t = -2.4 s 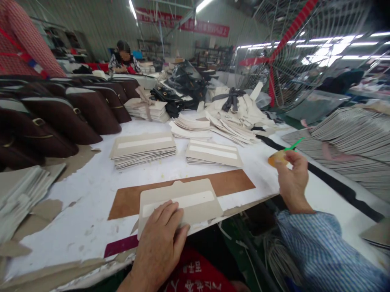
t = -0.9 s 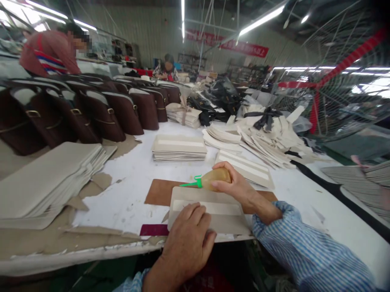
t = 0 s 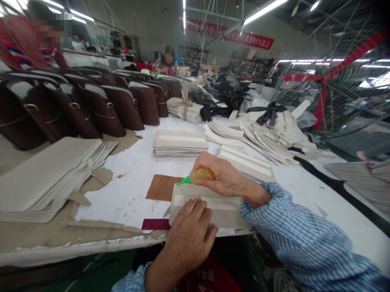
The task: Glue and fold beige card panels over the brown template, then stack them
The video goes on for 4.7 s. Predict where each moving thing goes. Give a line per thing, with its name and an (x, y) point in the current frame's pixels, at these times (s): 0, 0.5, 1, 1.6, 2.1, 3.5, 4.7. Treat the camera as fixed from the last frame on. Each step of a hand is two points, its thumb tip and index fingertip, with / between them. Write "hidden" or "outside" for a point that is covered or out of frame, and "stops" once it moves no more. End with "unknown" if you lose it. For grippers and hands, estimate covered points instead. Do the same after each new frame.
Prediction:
amber glue bottle with green nozzle: (200, 175) (196, 174) (191, 170) (193, 169) (207, 168) (230, 168) (250, 172)
right hand: (193, 181)/(196, 174) (189, 180)/(191, 173) (189, 176)/(185, 169) (191, 176)/(187, 168) (206, 175)/(201, 166) (229, 176)/(226, 167) (248, 176)/(244, 168)

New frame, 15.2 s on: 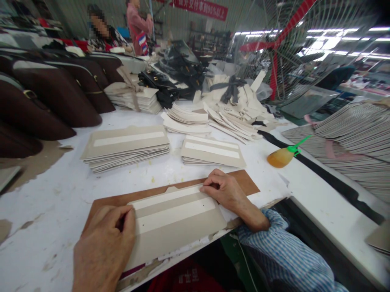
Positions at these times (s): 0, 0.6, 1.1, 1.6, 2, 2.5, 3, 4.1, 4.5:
left hand: (127, 209)/(130, 211) (161, 223)/(163, 204) (169, 225)/(164, 207) (151, 217)/(152, 213) (147, 225)/(147, 219) (127, 235)/(128, 222) (173, 248)/(151, 214) stops
right hand: (201, 187)/(204, 191) (211, 189)/(200, 189) (199, 200)/(189, 197) (202, 198)/(188, 195) (231, 194)/(214, 184) (213, 195)/(203, 189) (201, 200)/(196, 196) (200, 203)/(196, 196) (200, 205)/(196, 197)

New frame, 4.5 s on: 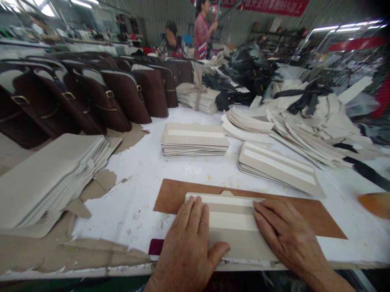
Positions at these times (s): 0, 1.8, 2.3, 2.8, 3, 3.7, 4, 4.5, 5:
beige tabbed card panel with one white stripe: (227, 193) (255, 183) hidden hidden hidden hidden hidden hidden hidden
beige card panel with two white stripes: (229, 224) (289, 225) (285, 160) (303, 163) stops
beige tabbed card panel with one white stripe: (195, 135) (195, 135) (195, 135) (195, 135) (195, 135) (190, 131) (197, 125) (225, 217) (237, 229)
right hand: (257, 217)/(252, 207) (307, 197)/(291, 183) (301, 153)/(305, 152) (263, 149)/(260, 146) (224, 144)/(221, 144) (214, 139)/(214, 141) (223, 126)/(220, 125) (263, 245)/(254, 236) (272, 266)/(257, 256)

